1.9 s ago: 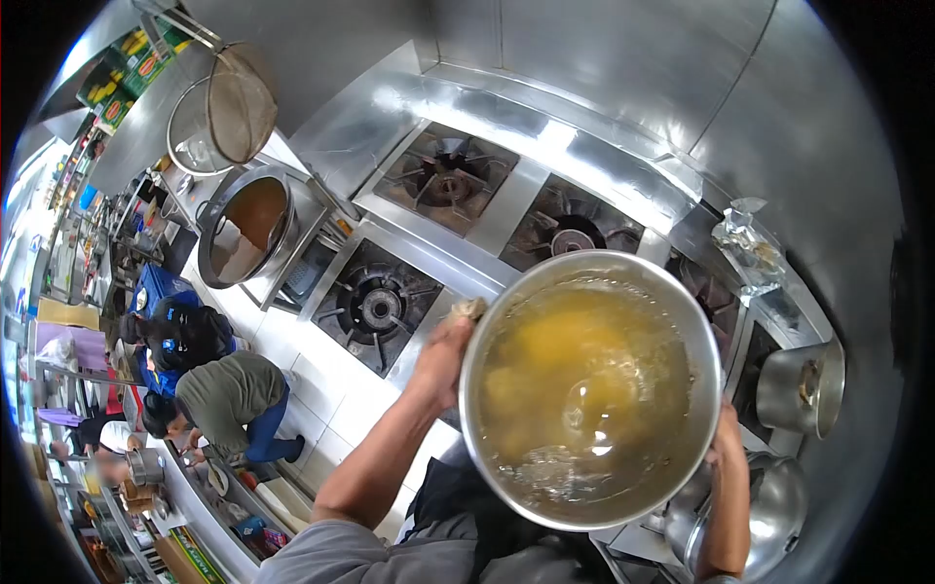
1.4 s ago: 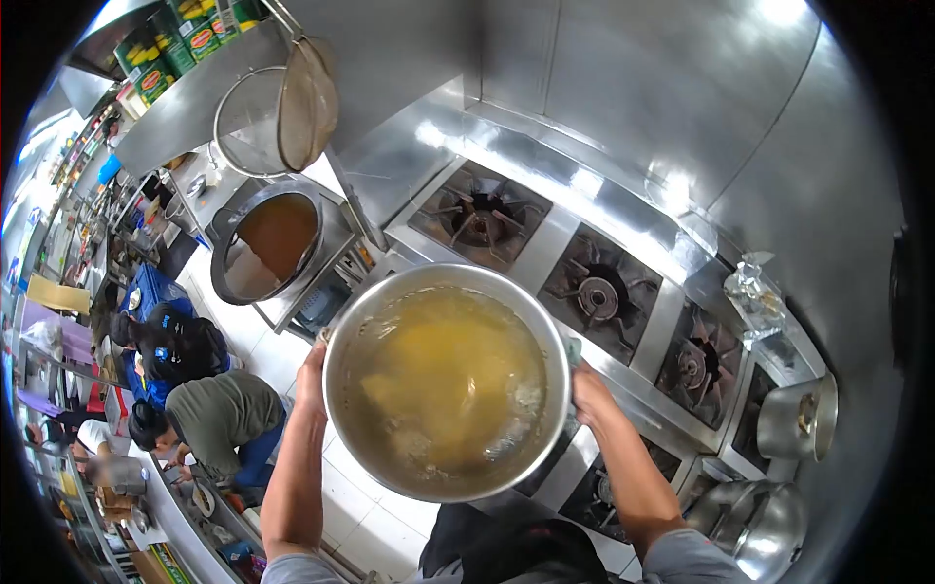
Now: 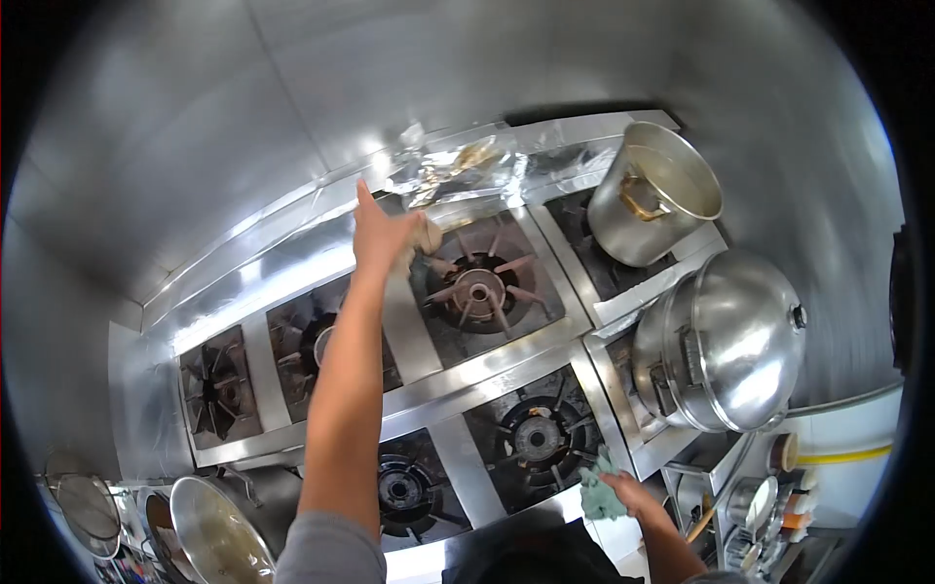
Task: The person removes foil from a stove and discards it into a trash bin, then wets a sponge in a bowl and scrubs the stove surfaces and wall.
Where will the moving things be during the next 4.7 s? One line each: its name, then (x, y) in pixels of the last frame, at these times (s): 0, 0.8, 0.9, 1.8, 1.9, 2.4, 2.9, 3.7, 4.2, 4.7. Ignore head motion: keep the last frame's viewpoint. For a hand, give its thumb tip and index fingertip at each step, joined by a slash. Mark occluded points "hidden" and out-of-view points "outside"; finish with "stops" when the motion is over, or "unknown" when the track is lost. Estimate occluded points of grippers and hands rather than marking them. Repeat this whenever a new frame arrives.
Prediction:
green cloth: (600, 491) (584, 469) (578, 464) outside outside outside outside (603, 508) hidden hidden
tan cloth: (422, 237) (452, 456) (472, 515) outside outside outside outside (595, 479) hidden hidden
crumpled stained foil sheet: (450, 168) (517, 368) (532, 445) outside outside outside hidden hidden hidden hidden
left hand: (416, 216)/(357, 182) (471, 460)/(465, 436) (492, 519)/(489, 498) outside outside outside outside outside unknown
right hand: (601, 475)/(593, 482) (612, 470)/(612, 439) (616, 488)/(624, 431) outside outside outside outside (600, 523)/(599, 500) unknown

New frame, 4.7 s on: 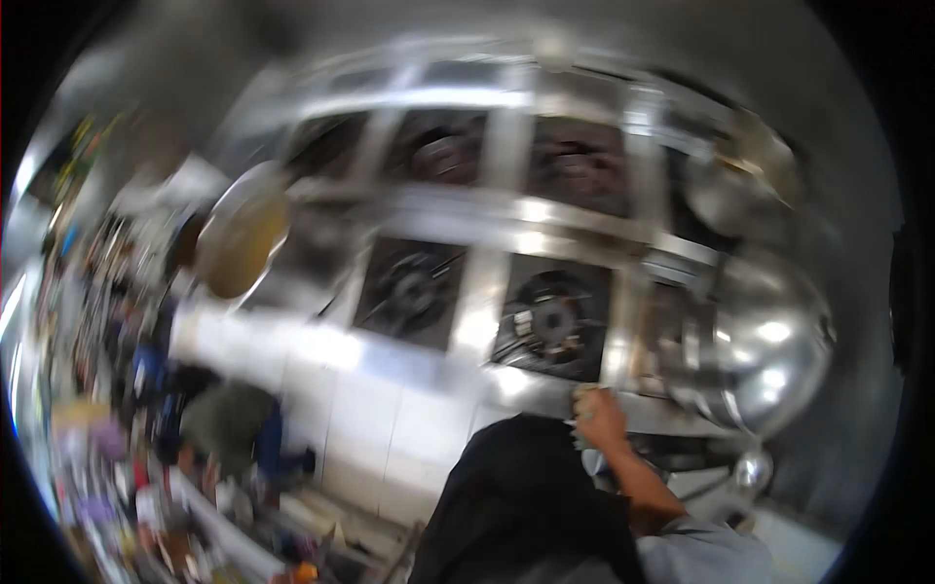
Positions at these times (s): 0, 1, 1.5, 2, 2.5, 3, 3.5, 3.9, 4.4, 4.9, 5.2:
green cloth: hidden hidden hidden (499, 451) (482, 300) stops
tan cloth: hidden (477, 422) (519, 419) (492, 412) (482, 269) (490, 254) stops

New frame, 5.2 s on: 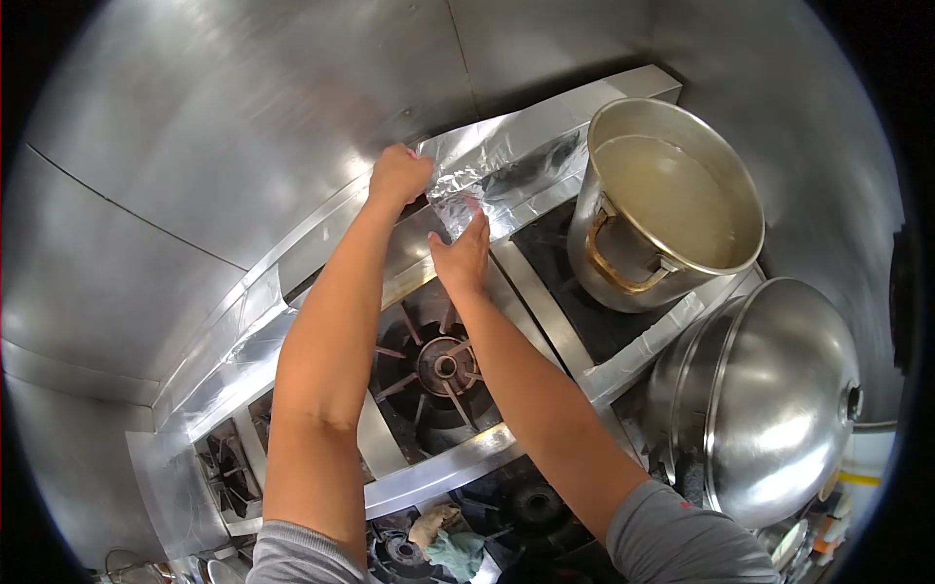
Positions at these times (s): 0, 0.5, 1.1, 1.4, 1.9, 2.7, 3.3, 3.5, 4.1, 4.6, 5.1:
shiny foil sheet: (482, 178) (485, 175) (499, 170) (510, 163) (510, 160) (507, 161) (500, 154) (507, 179) stops
left hand: (425, 163)/(416, 168) (436, 184)/(423, 178) (450, 202)/(437, 201) (461, 200)/(449, 205) (485, 182)/(479, 191) (489, 183)/(492, 178) (503, 198)/(493, 162) (460, 324)/(453, 283) outside outside unknown
right hand: (435, 234)/(480, 208) (435, 234)/(478, 206) (443, 231)/(475, 201) (445, 229)/(474, 201) (479, 222)/(477, 205) (490, 212)/(498, 201) (481, 202)/(504, 193) (495, 257)/(514, 234) (483, 582)/(473, 575) outside outside

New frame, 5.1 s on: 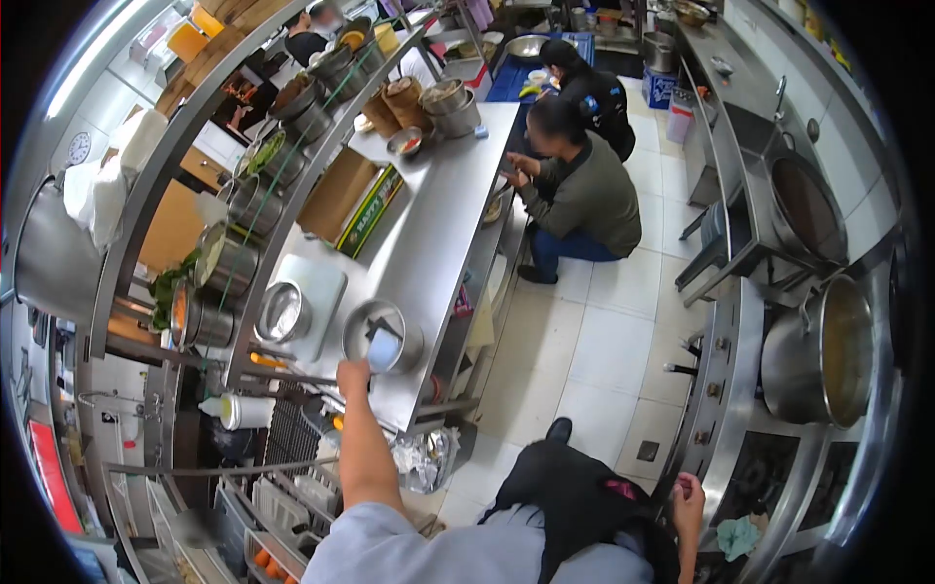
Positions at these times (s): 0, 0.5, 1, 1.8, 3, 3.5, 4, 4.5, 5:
green cloth: (736, 537) (736, 537) (737, 538) outside (506, 374) (387, 320) (381, 331) hidden hidden
tan cloth: (758, 523) (758, 523) (758, 523) outside (641, 481) (633, 537) (624, 577) outside (692, 568)
small steel bowl: (381, 337) (441, 345) (742, 484) (773, 542) stops
blue sponge: (383, 349) (449, 357) (734, 499) (765, 550) hidden hidden hidden (761, 544) (761, 544)
dark scouring pad: (377, 328) (445, 336) (746, 475) (776, 536) hidden hidden hidden (767, 535) (767, 535)
left hand: (360, 362)/(350, 366) (412, 356)/(410, 355) (730, 454)/(725, 453) (777, 518)/(774, 518) (485, 402)/(486, 379) (404, 334)/(398, 317) (408, 339)/(411, 316) (698, 519)/(708, 522) (767, 543)/(779, 533)
right hand: (679, 488)/(682, 480) (653, 535)/(656, 530) (734, 550)/(744, 551) outside (676, 489)/(675, 478) (637, 573)/(645, 565) outside outside outside

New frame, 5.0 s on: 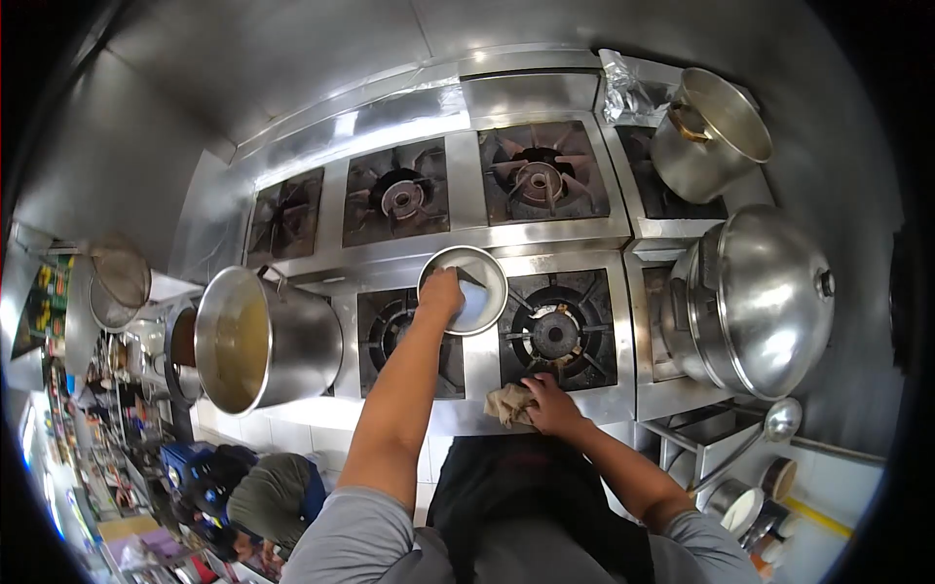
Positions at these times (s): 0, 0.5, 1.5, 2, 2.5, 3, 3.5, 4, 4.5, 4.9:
blue sponge: (470, 301) (477, 301) (450, 289) (436, 283) (442, 281) (422, 281) (427, 281) (444, 283) (450, 296) (452, 296)
dark scouring pad: (466, 277) (466, 277) (460, 280) (483, 280) (482, 294) (475, 299) (483, 306) (483, 308) (465, 304) (464, 302)
left hand: (460, 298)/(448, 276) (470, 313)/(456, 268) (454, 307)/(458, 272) (428, 296)/(420, 277) (429, 273)/(439, 260) (412, 276)/(429, 269) (412, 277)/(422, 260) (430, 281)/(443, 265) (441, 297)/(452, 282) (443, 301)/(452, 288)
right hand: (532, 410)/(529, 380) (496, 307)/(494, 294) (471, 282)/(474, 276) (486, 274)/(490, 273) (485, 287)/(483, 280) (483, 295)/(479, 285) (497, 310)/(482, 309) (497, 312)/(481, 306) (468, 298)/(475, 290) (467, 295)/(471, 292)

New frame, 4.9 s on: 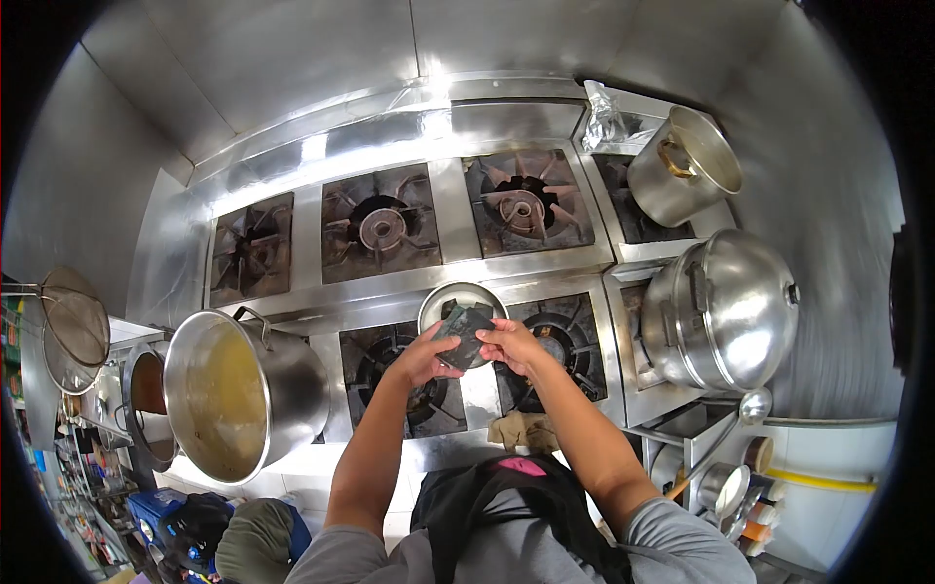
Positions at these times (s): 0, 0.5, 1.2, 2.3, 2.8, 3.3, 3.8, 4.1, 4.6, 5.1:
tan cloth: (523, 431) (523, 431) (523, 431) (621, 413) stops
blue sponge: (459, 333) (461, 323) (467, 320) (603, 262) (612, 265) (607, 270) (589, 263) (573, 260) (560, 264) (577, 264)
left hand: (458, 341)/(458, 325) (470, 347)/(455, 332) (470, 334)/(464, 322) (599, 279)/(603, 250) (602, 281)/(612, 256) (597, 286)/(608, 262) (587, 273)/(596, 252) (580, 273)/(584, 254) (562, 270)/(566, 256) (570, 272)/(573, 254)
right hand: (478, 332)/(479, 328) (480, 319)/(479, 318) (518, 390)/(517, 387) (616, 427)/(622, 413) (604, 424)/(609, 410) stops

